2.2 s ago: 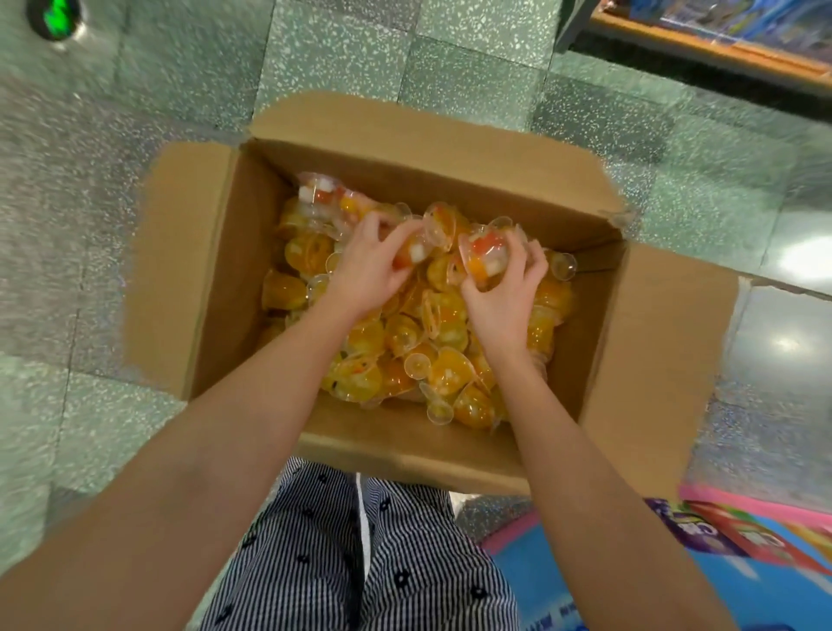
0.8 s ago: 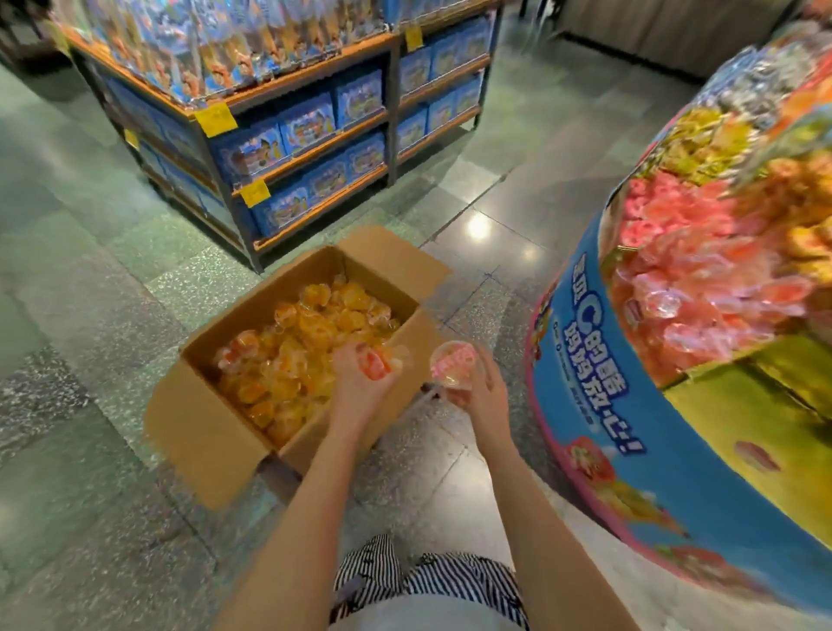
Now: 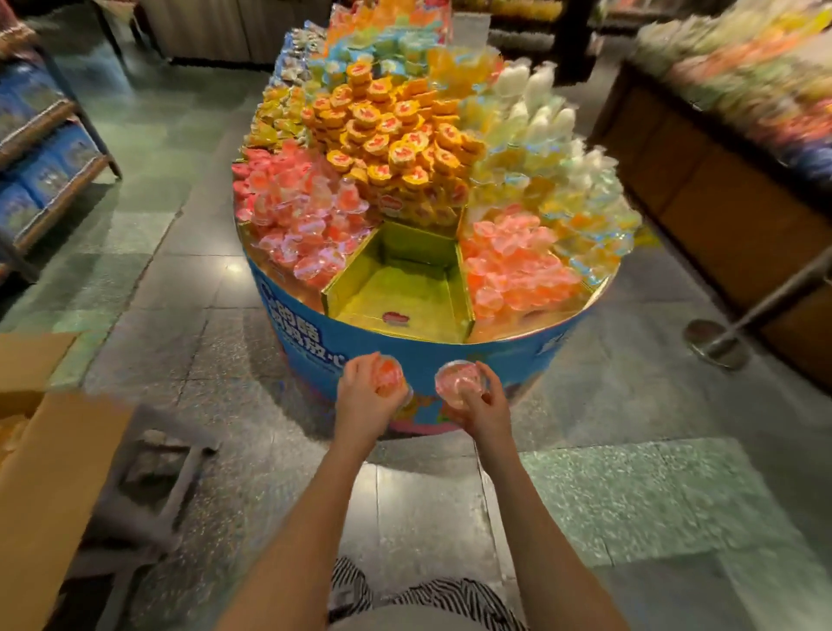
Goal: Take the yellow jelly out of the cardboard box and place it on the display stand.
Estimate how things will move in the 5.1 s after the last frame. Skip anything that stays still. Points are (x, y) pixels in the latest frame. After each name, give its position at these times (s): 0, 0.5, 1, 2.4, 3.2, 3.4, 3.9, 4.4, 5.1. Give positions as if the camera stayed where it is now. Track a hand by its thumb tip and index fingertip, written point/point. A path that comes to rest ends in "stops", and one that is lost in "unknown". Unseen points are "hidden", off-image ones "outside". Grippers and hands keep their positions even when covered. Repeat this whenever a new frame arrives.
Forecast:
pink jelly cup: (386, 375) (499, 327) (537, 266) (547, 252) hidden hidden hidden hidden hidden
pink jelly cup: (459, 383) (552, 359) (573, 293) (569, 244) (553, 241) hidden hidden hidden hidden
left hand: (409, 389)/(383, 358) (512, 337)/(493, 307) (541, 276)/(535, 249) (558, 260)/(541, 239) (524, 255)/(503, 238) (484, 280)/(459, 266) (350, 421)/(310, 423) (145, 510)/(93, 542) outside
right hand: (458, 383)/(469, 361) (558, 357)/(565, 346) (571, 295)/(582, 287) (564, 249)/(563, 234) (549, 238)/(550, 233) (512, 260)/(509, 249) (372, 376)/(363, 354) (180, 442)/(167, 422) outside

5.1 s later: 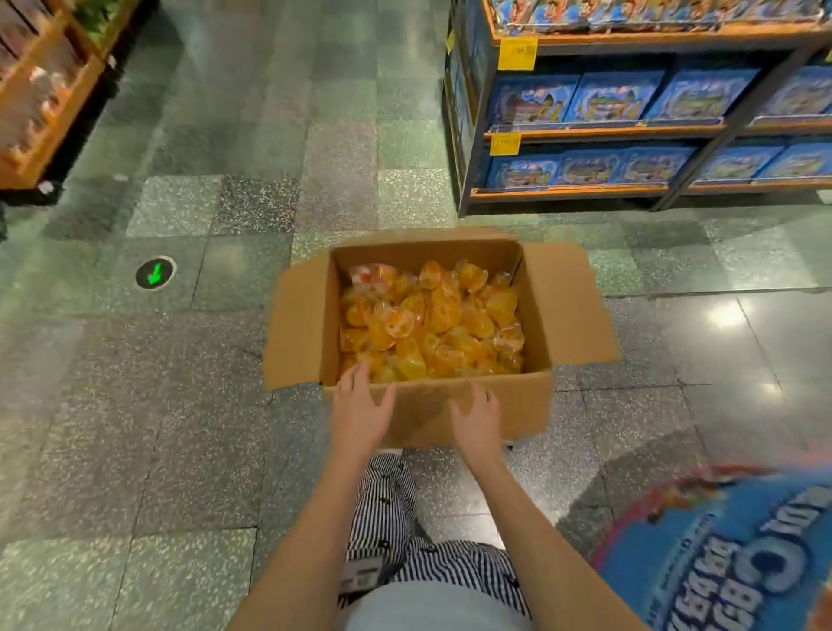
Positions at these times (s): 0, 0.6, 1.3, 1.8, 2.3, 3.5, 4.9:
pink jelly cup: (363, 277) (363, 277) (359, 274) (374, 262) (466, 322) outside outside
pink jelly cup: (383, 277) (383, 277) (384, 274) (410, 278) (528, 375) outside hidden
left hand: (393, 380)/(367, 359) (369, 273)/(357, 269) (366, 277)/(347, 275) (383, 265)/(365, 252) (496, 319)/(476, 314) outside outside
right hand: (454, 398)/(470, 378) (397, 278)/(411, 272) (382, 278)/(390, 271) (406, 283)/(419, 276) (531, 363)/(536, 371) outside outside

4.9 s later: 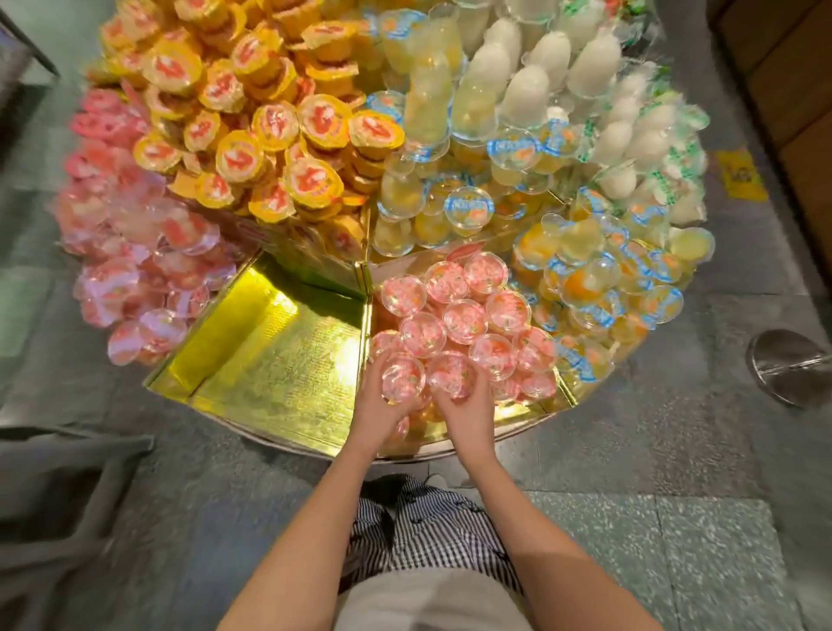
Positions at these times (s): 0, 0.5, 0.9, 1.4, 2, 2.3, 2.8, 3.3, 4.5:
pink jelly cup: (402, 379) (408, 380) (399, 386) (382, 399) hidden hidden hidden hidden hidden
pink jelly cup: (450, 375) (452, 376) (449, 382) (425, 402) hidden hidden hidden hidden hidden
left hand: (428, 399)/(395, 346) (433, 396)/(389, 348) (425, 406)/(377, 358) (240, 453)/(211, 413) outside outside outside outside outside
right hand: (433, 385)/(463, 357) (432, 386)/(469, 351) (431, 401)/(471, 366) (309, 446)/(362, 423) outside outside outside outside outside

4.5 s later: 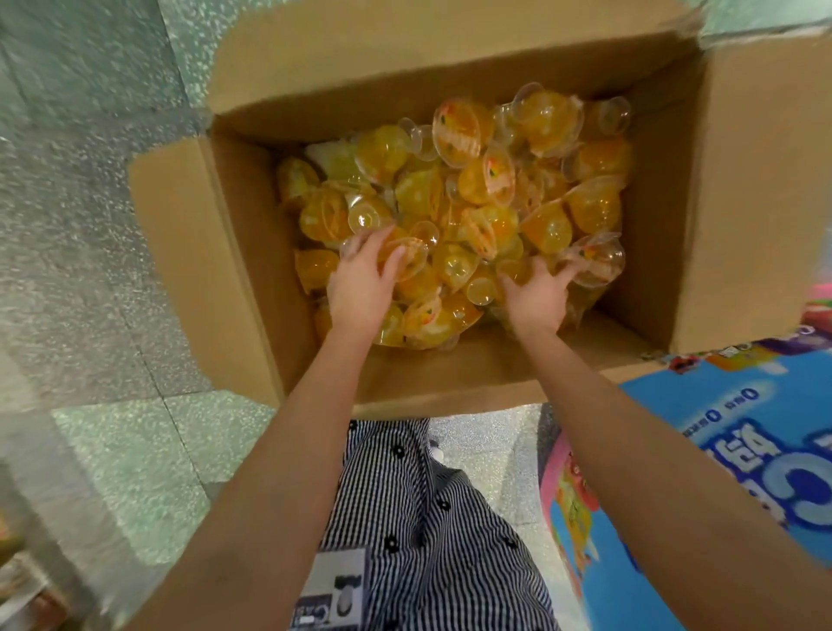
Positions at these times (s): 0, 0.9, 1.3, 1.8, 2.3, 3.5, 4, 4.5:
yellow jelly cup: (398, 252) (413, 296) (561, 436) outside outside outside outside outside
yellow jelly cup: (517, 271) (578, 351) (744, 552) outside outside outside outside outside
left hand: (398, 245)/(389, 222) (462, 305)/(427, 274) (628, 464)/(571, 403) outside outside outside outside outside
right hand: (503, 272)/(529, 263) (558, 355)/(601, 332) (707, 544)/(776, 534) outside outside outside outside outside

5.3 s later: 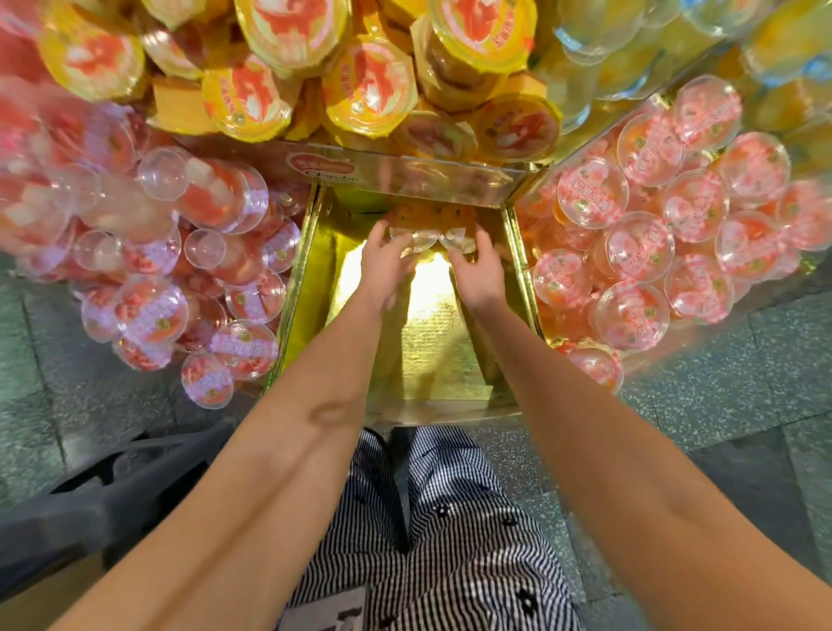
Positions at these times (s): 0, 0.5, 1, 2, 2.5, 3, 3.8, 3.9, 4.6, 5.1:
yellow jelly cup: outside outside outside outside outside outside outside outside (10, 588) (11, 590)
left hand: (414, 241)/(396, 223) (364, 301)/(356, 269) (238, 372)/(224, 319) outside outside outside outside outside outside outside
right hand: (451, 247)/(477, 228) (418, 315)/(455, 290) (341, 408)/(397, 369) outside outside outside outside outside (7, 617)/outside (4, 620)/outside

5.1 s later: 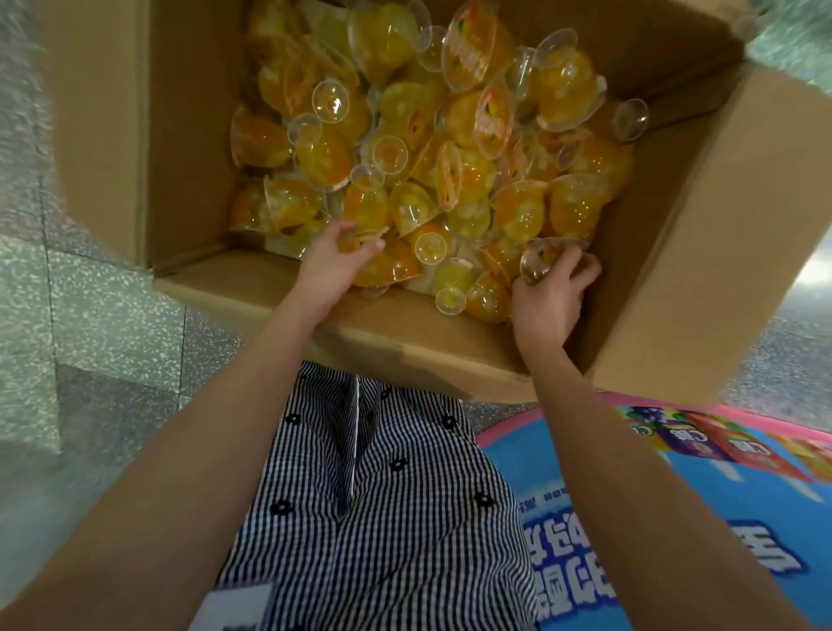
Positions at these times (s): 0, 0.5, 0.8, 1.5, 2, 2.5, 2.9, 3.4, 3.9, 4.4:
yellow jelly cup: (361, 243) (339, 245) (294, 224) (208, 366) outside outside outside outside outside outside
yellow jelly cup: (547, 261) (555, 264) (522, 292) (424, 513) outside outside outside outside outside outside
left hand: (381, 238)/(357, 220) (367, 257)/(327, 215) (331, 248)/(288, 180) (234, 437)/(227, 282) outside outside outside outside outside outside
right hand: (528, 284)/(558, 256) (520, 286)/(587, 259) (472, 308)/(561, 296) (320, 571)/(449, 580) outside outside outside outside outside outside

